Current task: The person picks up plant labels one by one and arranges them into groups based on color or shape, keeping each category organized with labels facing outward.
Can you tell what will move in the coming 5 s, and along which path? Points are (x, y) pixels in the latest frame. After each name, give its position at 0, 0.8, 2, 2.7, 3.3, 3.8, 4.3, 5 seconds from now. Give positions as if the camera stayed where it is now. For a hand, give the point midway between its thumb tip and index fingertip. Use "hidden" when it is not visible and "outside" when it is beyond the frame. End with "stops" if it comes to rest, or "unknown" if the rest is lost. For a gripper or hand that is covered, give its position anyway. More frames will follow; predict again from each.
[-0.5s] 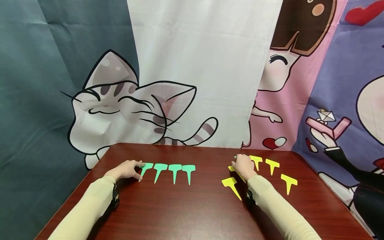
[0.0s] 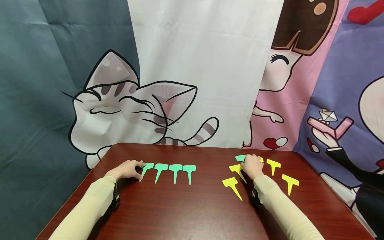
green T-shaped plant label: (241, 159) (243, 159) (243, 158) (242, 158) (242, 157) (236, 157) (225, 158) (213, 162)
right hand: (244, 164) (251, 163) (251, 164) (249, 164) (247, 166) (240, 164) (229, 166) (217, 169)

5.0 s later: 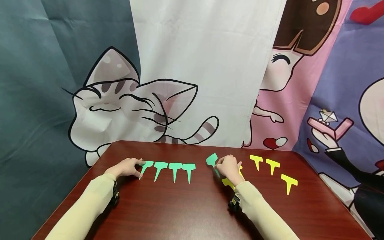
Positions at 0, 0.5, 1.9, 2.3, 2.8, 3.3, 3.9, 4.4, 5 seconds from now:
green T-shaped plant label: (212, 161) (206, 163) (203, 167) stops
right hand: (216, 168) (212, 171) (209, 173) (208, 174) stops

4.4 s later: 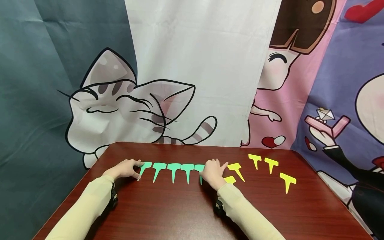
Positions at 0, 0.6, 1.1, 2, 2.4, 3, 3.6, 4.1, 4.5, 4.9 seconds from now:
right hand: (205, 174) (203, 173) (206, 172) (212, 173) (216, 174) (222, 176) (230, 181) (232, 187) (234, 186) (236, 187)

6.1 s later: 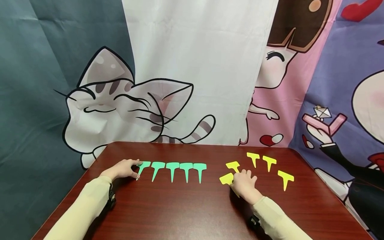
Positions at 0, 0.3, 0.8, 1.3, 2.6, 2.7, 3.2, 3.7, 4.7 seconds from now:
yellow T-shaped plant label: (227, 180) (228, 181) (227, 181) (227, 181) (224, 179) (224, 179) (219, 178) (208, 178) (183, 178)
right hand: (234, 187) (234, 186) (234, 188) (231, 189) (230, 189) (230, 189) (225, 187) (212, 188) (185, 188)

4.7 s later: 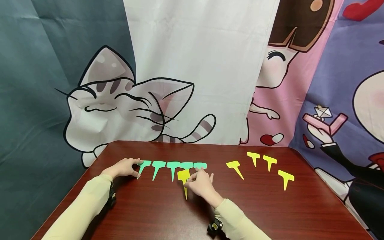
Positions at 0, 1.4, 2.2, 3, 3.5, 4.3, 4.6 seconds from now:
yellow T-shaped plant label: (184, 177) (152, 188) (144, 191) (138, 191) (136, 190) stops
right hand: (186, 188) (157, 197) (147, 198) (137, 197) (135, 197) stops

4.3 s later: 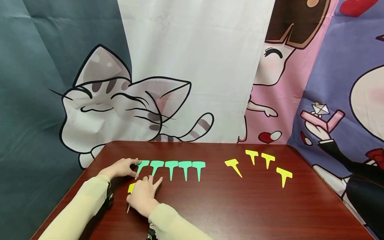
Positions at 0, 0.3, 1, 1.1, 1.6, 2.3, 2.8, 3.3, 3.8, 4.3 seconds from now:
right hand: (131, 197) (131, 198) (146, 188) (150, 186) (170, 177) (195, 169) (213, 166) (230, 165) (237, 170) (237, 169)

